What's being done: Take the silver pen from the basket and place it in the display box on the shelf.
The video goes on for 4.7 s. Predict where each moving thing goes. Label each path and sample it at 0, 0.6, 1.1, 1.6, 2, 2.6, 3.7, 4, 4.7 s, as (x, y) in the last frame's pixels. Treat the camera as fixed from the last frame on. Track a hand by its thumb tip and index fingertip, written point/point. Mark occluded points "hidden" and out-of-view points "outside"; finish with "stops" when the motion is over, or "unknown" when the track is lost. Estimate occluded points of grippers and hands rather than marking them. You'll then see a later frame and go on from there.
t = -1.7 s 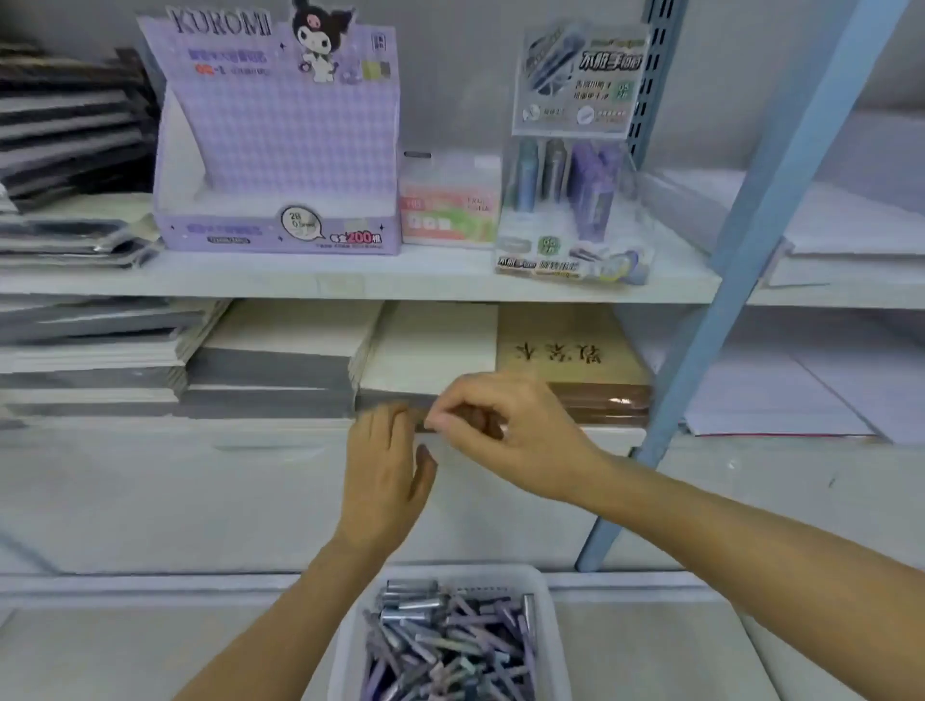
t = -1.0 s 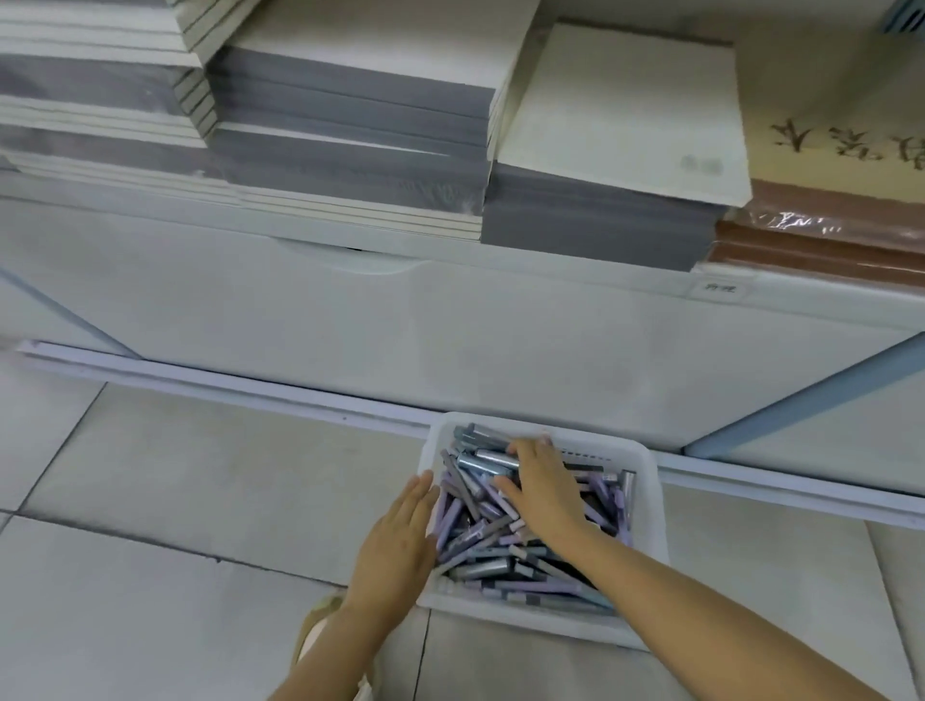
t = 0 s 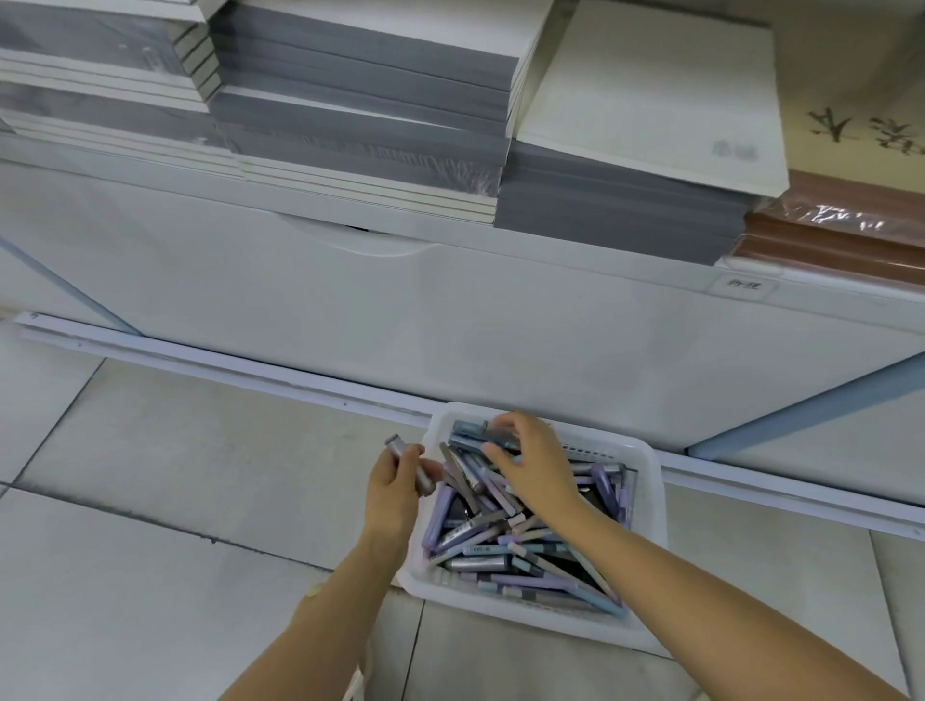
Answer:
silver pen tube: (409, 464) (404, 456) (405, 453) (405, 414) (444, 367) hidden hidden hidden hidden
light blue pen tube: (471, 431) (467, 448) (456, 439) (442, 450) (462, 415) hidden hidden hidden hidden
silver-gray pen tube: hidden hidden (482, 444) (504, 414) (531, 339) outside outside outside hidden
left hand: (412, 448)/(426, 456) (414, 452)/(421, 464) (412, 448)/(426, 450) (433, 392)/(438, 412) (520, 354)/(511, 361) unknown
right hand: (485, 441)/(492, 424) (473, 464)/(471, 436) (451, 444)/(453, 432) (471, 386)/(468, 385) (549, 303)/(529, 332) unknown

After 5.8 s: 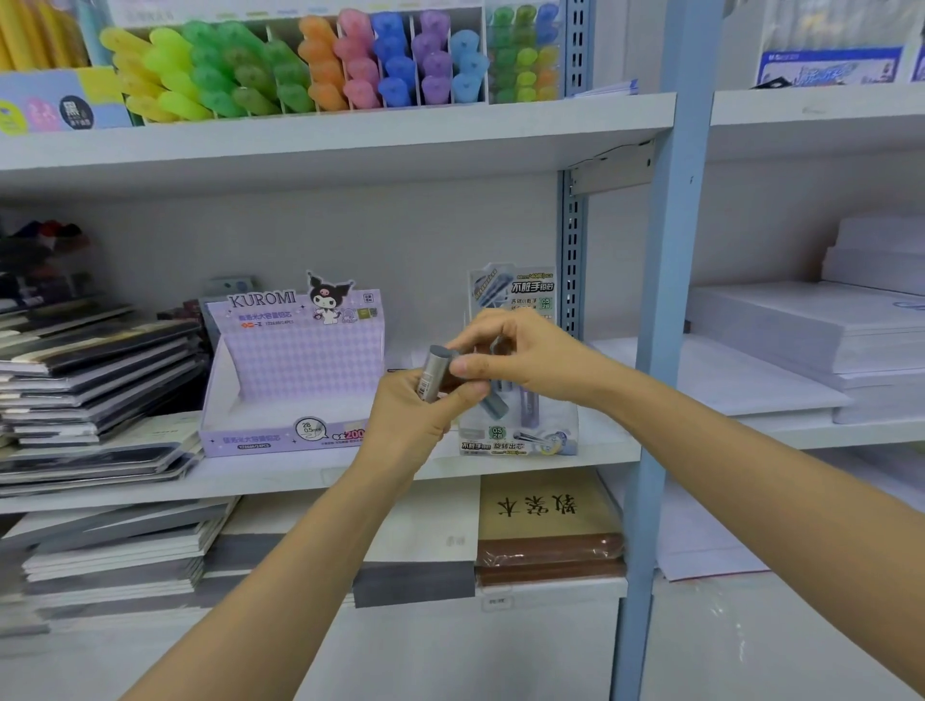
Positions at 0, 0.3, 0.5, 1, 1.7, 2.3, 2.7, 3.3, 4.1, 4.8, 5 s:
silver pen tube: (432, 376) (429, 385) (432, 394) (433, 403) (450, 358) (483, 378) (509, 364) (507, 371) (510, 368) hidden hidden
light blue pen tube: (488, 396) (494, 345) (487, 369) (482, 379) (483, 382) (483, 382) (483, 382) (483, 382) (483, 382) hidden hidden
left hand: (482, 381)/(467, 401) (435, 375)/(456, 376) (438, 387)/(458, 383) (445, 401)/(437, 384) (462, 386)/(459, 358) (487, 379)/(480, 374) (503, 476)/(504, 410) (495, 481)/(502, 409) outside outside outside
right hand: (453, 362)/(441, 356) (508, 318)/(499, 308) (495, 344)/(484, 334) (478, 362)/(471, 349) (485, 350)/(474, 345) (474, 357)/(460, 339) (512, 348)/(509, 334) (502, 362)/(503, 354) outside outside outside

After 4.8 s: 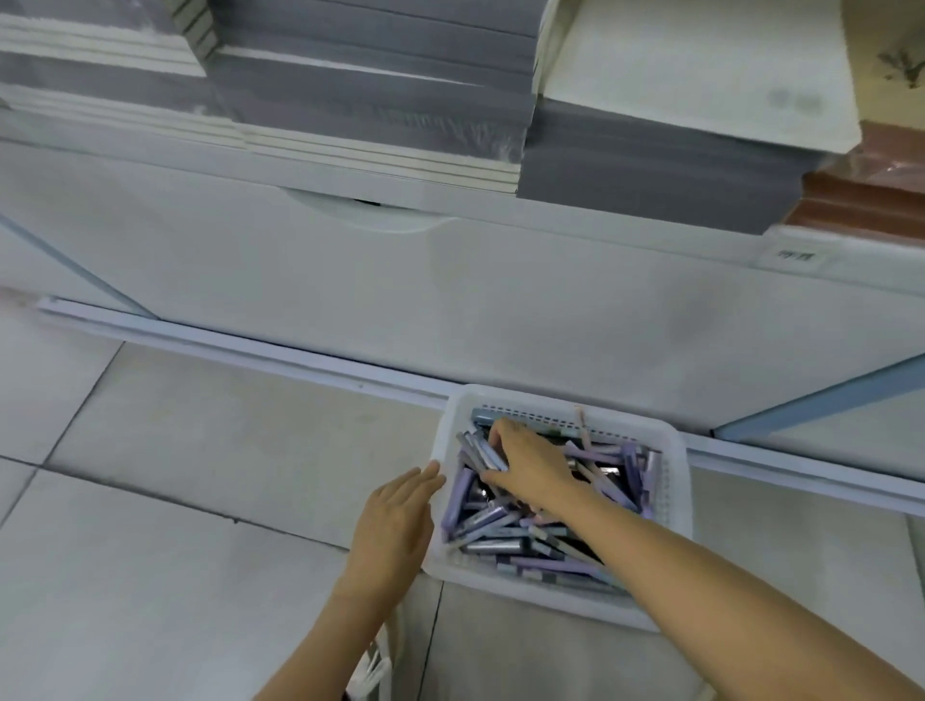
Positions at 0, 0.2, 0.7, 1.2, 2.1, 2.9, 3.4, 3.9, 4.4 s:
silver pen tube: (474, 452) (475, 456) (475, 448) (422, 443) (493, 443) (586, 449) (583, 455) (578, 442) (610, 369)
teal blue pen tube: (496, 418) (496, 418) (496, 418) (499, 423) (514, 435) (593, 439) (588, 446) (576, 424) (604, 335)
purple pen tube: hidden hidden hidden hidden hidden (621, 469) (605, 466) (596, 449) (650, 365)
silver-gray pen tube: hidden hidden hidden hidden hidden hidden (646, 467) (656, 442) (680, 348)
left hand: (414, 524)/(439, 486) (416, 524)/(439, 489) (493, 442)/(496, 461) (434, 433)/(439, 452) (519, 436)/(520, 451) (611, 443)/(619, 452) (611, 452)/(606, 484) (607, 439)/(613, 464) (675, 362)/(657, 380)
right hand: (480, 470)/(494, 443) (484, 470)/(499, 457) (491, 480)/(485, 479) (507, 430)/(513, 409) (586, 445)/(584, 451) (627, 433)/(621, 425) (643, 472)/(646, 449) (673, 430)/(681, 428) (680, 406)/(693, 384)

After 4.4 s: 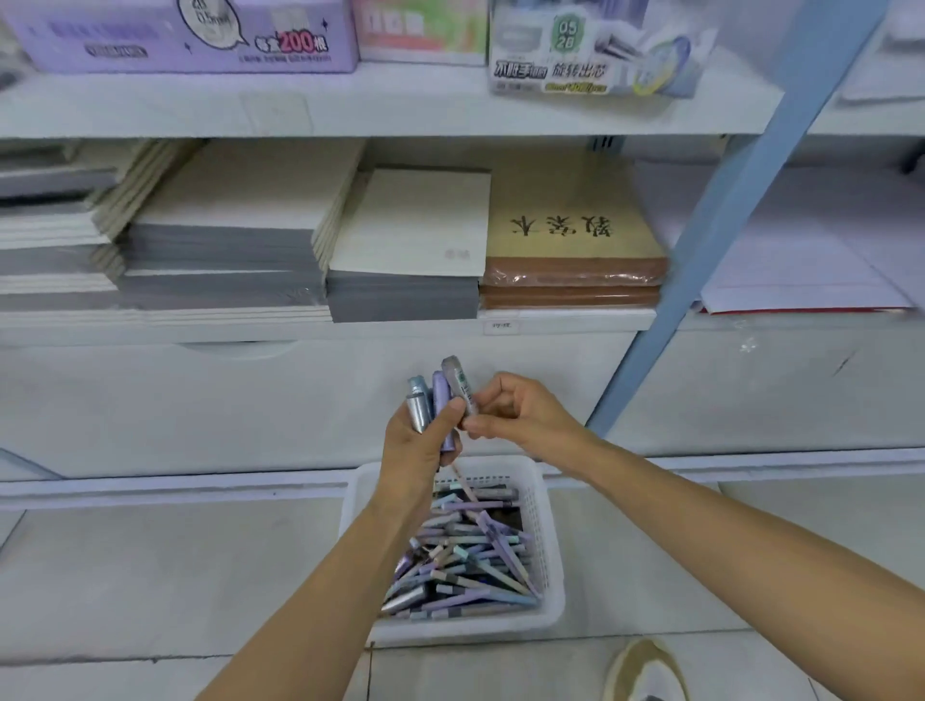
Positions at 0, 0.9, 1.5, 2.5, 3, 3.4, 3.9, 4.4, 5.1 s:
silver pen tube: (419, 413) (420, 90) outside outside outside outside outside outside outside
teal blue pen tube: (418, 393) (434, 22) outside outside outside outside outside outside outside
purple pen tube: (442, 405) (485, 75) outside outside outside outside outside outside hidden
silver-gray pen tube: (461, 390) outside outside outside outside outside outside outside hidden
left hand: (456, 399)/(450, 414) (528, 59)/(483, 90) outside outside outside outside outside outside outside
right hand: (467, 426)/(474, 411) outside outside outside outside outside outside outside outside

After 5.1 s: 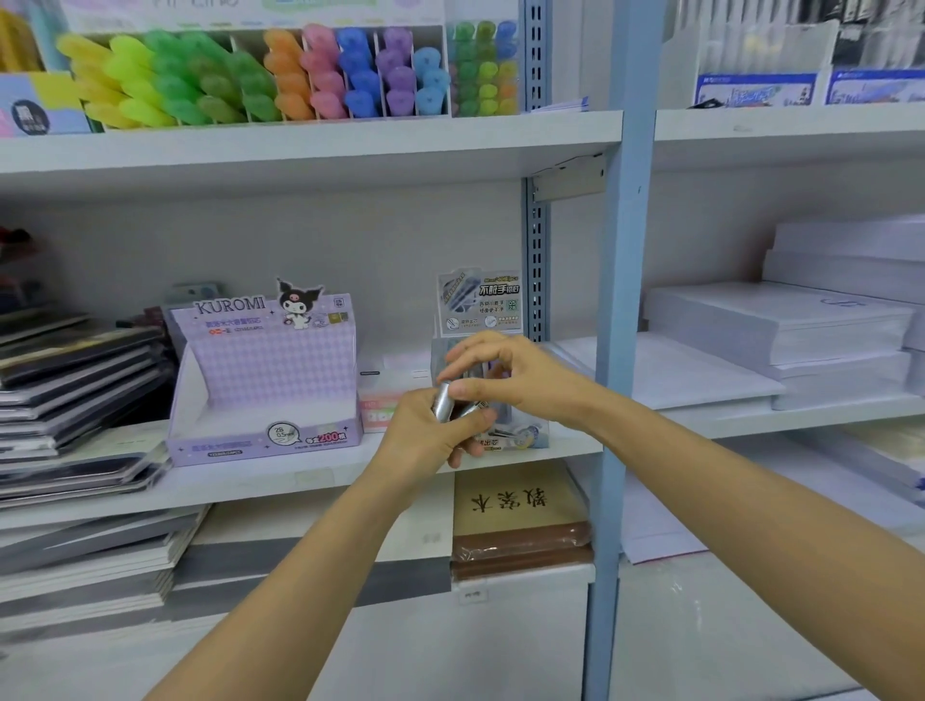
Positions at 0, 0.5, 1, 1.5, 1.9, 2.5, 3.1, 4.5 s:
silver pen tube: (445, 400) (459, 359) (442, 374) (450, 375) (472, 370) (475, 385) (475, 403) hidden
teal blue pen tube: (467, 412) (397, 379) (390, 378) (407, 379) (405, 386) (424, 398) (446, 395) (451, 400)
left hand: (494, 409)/(489, 406) (426, 380)/(431, 379) (430, 362)/(417, 388) (445, 372)/(443, 368) (408, 388)/(425, 383) (430, 400)/(426, 397) (444, 400)/(451, 396) (433, 486)/(445, 415)
right hand: (446, 388)/(434, 377) (491, 350)/(482, 347) (445, 414)/(455, 381) (456, 361)/(450, 344) (471, 351)/(474, 338) (464, 377)/(472, 357) (447, 374)/(439, 364) (443, 385)/(454, 381)

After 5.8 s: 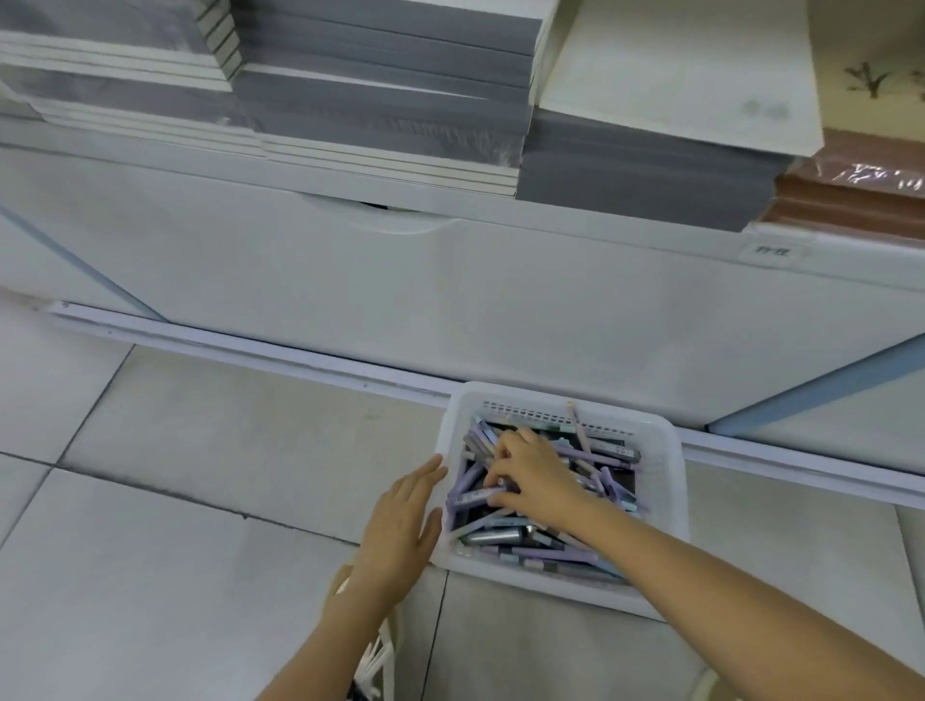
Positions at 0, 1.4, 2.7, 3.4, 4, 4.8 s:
purple pen tube: (476, 496) (442, 465) (436, 471) (456, 453) (478, 338) hidden
purple pen tube: (465, 481) (462, 461) (448, 462) (461, 446) (491, 319) hidden
silver pen tube: (494, 536) (494, 536) (484, 483) (481, 476) (533, 344) hidden
silver-gray pen tube: hidden hidden (539, 450) (533, 433) (571, 329) hidden
left hand: (439, 505)/(447, 464) (449, 456)/(466, 473) (474, 458)/(478, 483) (486, 447)/(494, 462) (557, 327)/(557, 345) unknown
right hand: (485, 491)/(487, 478) (461, 462)/(457, 452) (499, 499)/(494, 499) (533, 438)/(533, 421) (565, 364)/(579, 341) unknown

